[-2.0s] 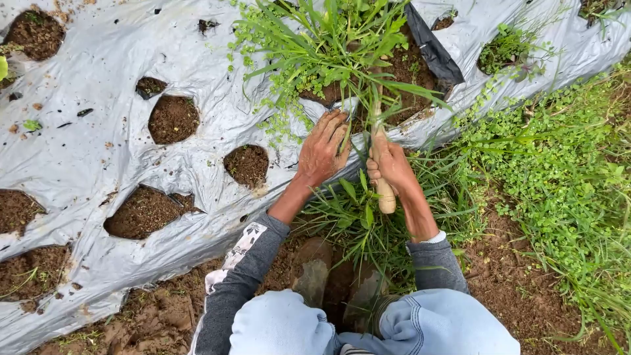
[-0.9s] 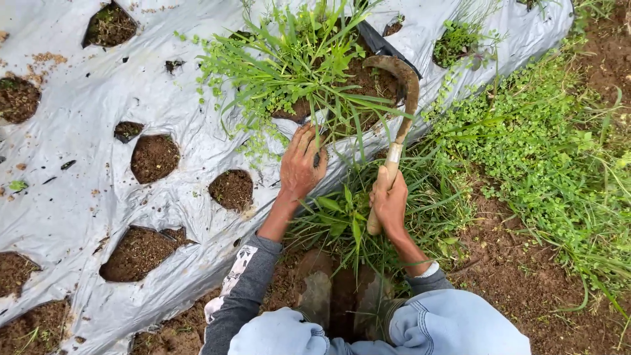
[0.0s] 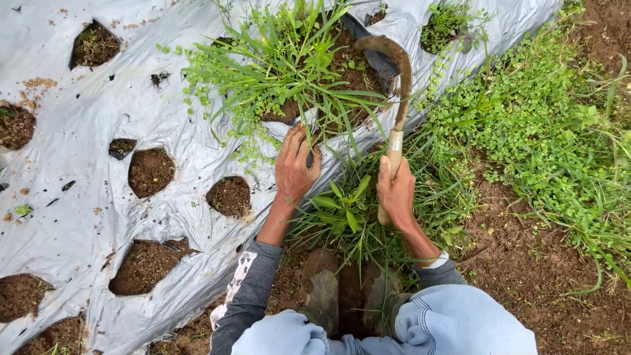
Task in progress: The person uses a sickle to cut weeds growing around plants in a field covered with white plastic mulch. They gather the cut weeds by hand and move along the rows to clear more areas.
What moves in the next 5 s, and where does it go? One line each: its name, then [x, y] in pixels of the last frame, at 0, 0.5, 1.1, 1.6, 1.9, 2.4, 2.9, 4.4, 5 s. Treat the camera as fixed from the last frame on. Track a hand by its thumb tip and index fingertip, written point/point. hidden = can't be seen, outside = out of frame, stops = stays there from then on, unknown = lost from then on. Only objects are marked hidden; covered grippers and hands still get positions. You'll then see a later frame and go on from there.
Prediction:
sickle with wooden handle: [396, 135] [404, 151] [396, 139] [376, 117] [364, 118] [358, 106] [365, 107] [362, 108] [356, 116]
right hand: [385, 160]/[383, 168] [393, 180]/[403, 188] [385, 168]/[384, 178] [369, 141]/[361, 151] [361, 146]/[354, 160] [355, 131]/[348, 147] [362, 130]/[354, 145] [361, 120]/[356, 143] [362, 131]/[360, 157]

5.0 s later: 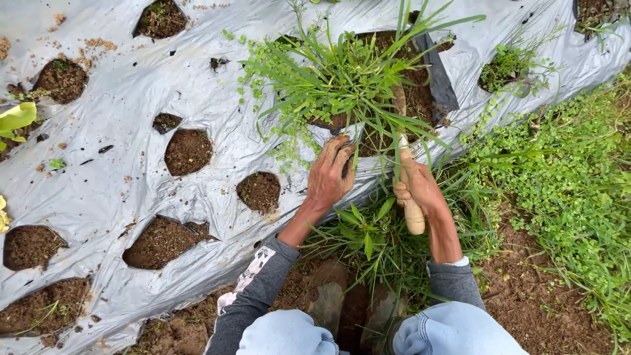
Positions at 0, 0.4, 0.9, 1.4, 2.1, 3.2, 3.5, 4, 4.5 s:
sickle with wooden handle: [402, 138] [398, 135] [401, 130] [412, 152] [418, 174] [501, 255] [537, 242] [464, 176] [480, 138]
clump of long-bladed grass: [353, 82] [353, 82] [353, 82] [353, 82] [368, 98] [426, 223] [428, 221] [398, 227] [398, 227]
left hand: [350, 157]/[355, 149] [350, 157]/[354, 150] [350, 158]/[352, 153] [359, 160]/[359, 148] [370, 120]/[352, 90] [416, 239]/[423, 206] [395, 210]/[409, 194] [379, 136]/[376, 121] [349, 134]/[358, 132]
right hand: [405, 154]/[397, 179] [401, 154]/[390, 175] [404, 145]/[396, 165] [417, 171]/[405, 194] [421, 196]/[415, 218] [499, 281]/[492, 297] [538, 273]/[519, 286] [460, 201]/[445, 212] [482, 167]/[458, 172]

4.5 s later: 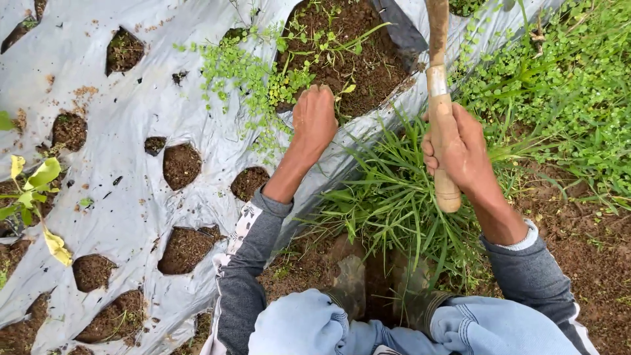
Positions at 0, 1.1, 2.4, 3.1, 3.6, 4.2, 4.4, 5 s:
sickle with wooden handle: [437, 77] [422, 157] [385, 107] [390, 107] [381, 81] [409, 65] stops
left hand: [318, 109]/[327, 103] [335, 125]/[336, 114] [304, 70]/[315, 57] [312, 61]/[308, 45] [315, 59]/[321, 57] [294, 46]/[298, 27] [291, 42]/[295, 23] [306, 19]/[315, 6]
right hand: [445, 108]/[424, 120] [426, 185]/[416, 197] [387, 136]/[385, 149] [388, 134]/[380, 147] [380, 109]/[374, 124] [406, 91]/[395, 106] [406, 92]/[396, 107] [401, 97]/[398, 109]

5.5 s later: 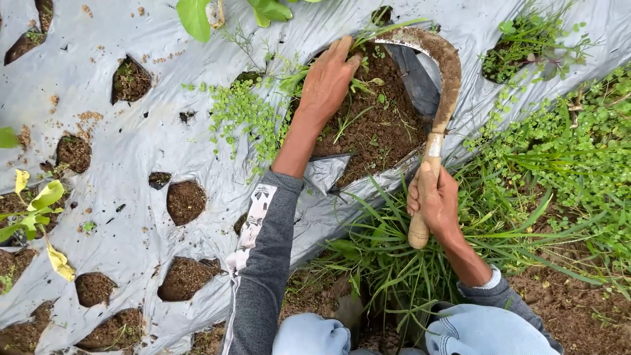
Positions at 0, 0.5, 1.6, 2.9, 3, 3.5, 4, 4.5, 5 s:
sickle with wooden handle: [435, 140] [443, 140] [457, 142] [400, 165] [409, 171] [389, 178] [395, 175] [412, 185] [379, 197]
bunch of small-leaved weeds: [256, 116] [256, 116] [256, 116] [277, 119] [277, 120] [278, 124] [279, 129] [264, 141] [275, 139]
left hand: [358, 57]/[348, 36] [357, 70]/[376, 47] [392, 149]/[401, 113] [305, 155]/[309, 137] [304, 155]/[309, 138] [307, 161]/[309, 143] [312, 164]/[308, 151] [292, 179]/[284, 161] [303, 188]/[303, 179]
right hand: [421, 168]/[417, 181] [427, 168]/[423, 181] [441, 169]/[433, 182] [412, 192]/[408, 208] [421, 197]/[421, 215] [400, 206]/[403, 224] [403, 206]/[399, 221] [406, 218]/[401, 227] [387, 230]/[386, 241]

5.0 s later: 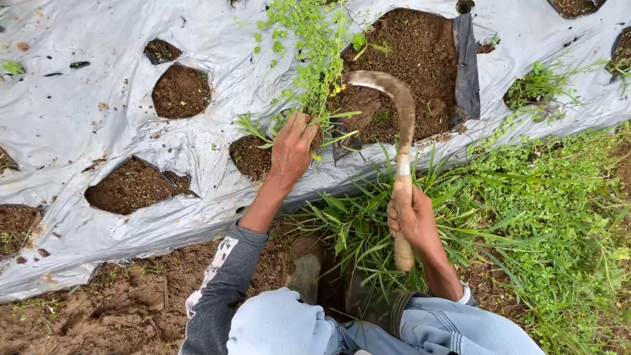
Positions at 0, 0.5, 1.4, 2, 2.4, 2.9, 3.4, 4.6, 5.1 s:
sickle with wooden handle: [403, 159] [393, 160] [424, 154] [435, 151] [451, 152] [461, 148] [453, 143] [428, 127] [416, 120]
bunch of small-leaved weeds: [314, 71] [312, 74] [316, 51] [342, 53] [408, 68] [412, 73] stops
thin leafy weed sprigs: [271, 30] [271, 30] [271, 30] [271, 30] [271, 30] [271, 30] [271, 30] outside [302, 8]
left hand: [314, 134]/[319, 124] [315, 142]/[317, 134] [319, 92]/[304, 67] [335, 99]/[319, 74] [397, 105]/[399, 82] [365, 98]/[363, 66] [362, 50]/[360, 35] [298, 19]/outside [309, 17]/[305, 29]
right hand: [399, 190]/[393, 201] [394, 187]/[389, 204] [417, 183]/[408, 195] [428, 178]/[418, 192] [442, 177]/[428, 189] [449, 174]/[437, 186] [437, 170]/[430, 181] [413, 156]/[408, 168] [401, 147]/[398, 159]

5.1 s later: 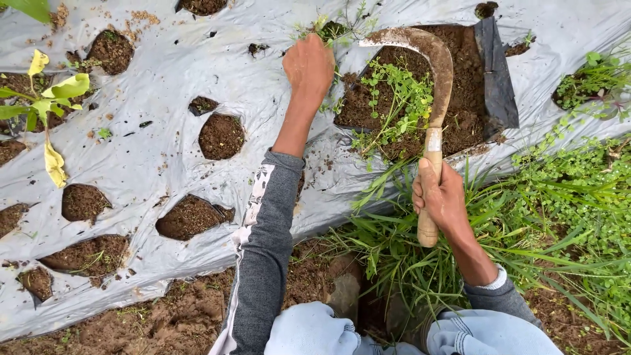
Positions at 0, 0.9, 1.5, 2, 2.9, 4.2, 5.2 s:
sickle with wooden handle: [434, 135] [426, 122] [434, 131] [438, 132] [426, 107] [460, 149] [525, 313]
bunch of small-leaved weeds: [396, 106] [396, 106] [396, 106] [396, 106] [396, 106] [415, 105] [474, 221]
thin leafy weed sprigs: [323, 35] [325, 40] [343, 5] [340, 10] [328, 21] [384, 78] [463, 204]
left hand: [323, 48]/[320, 59] [322, 51]/[319, 46] [355, 30]/[337, 9] [335, 32]/[343, 7] [320, 34]/[332, 14] [408, 151]/[385, 67] [423, 243]/[463, 230]
right hand: [420, 165]/[419, 176] [414, 152]/[411, 162] [421, 159]/[418, 172] [424, 161]/[423, 176] [415, 139]/[412, 152] [457, 179]/[459, 195] [505, 347]/outside

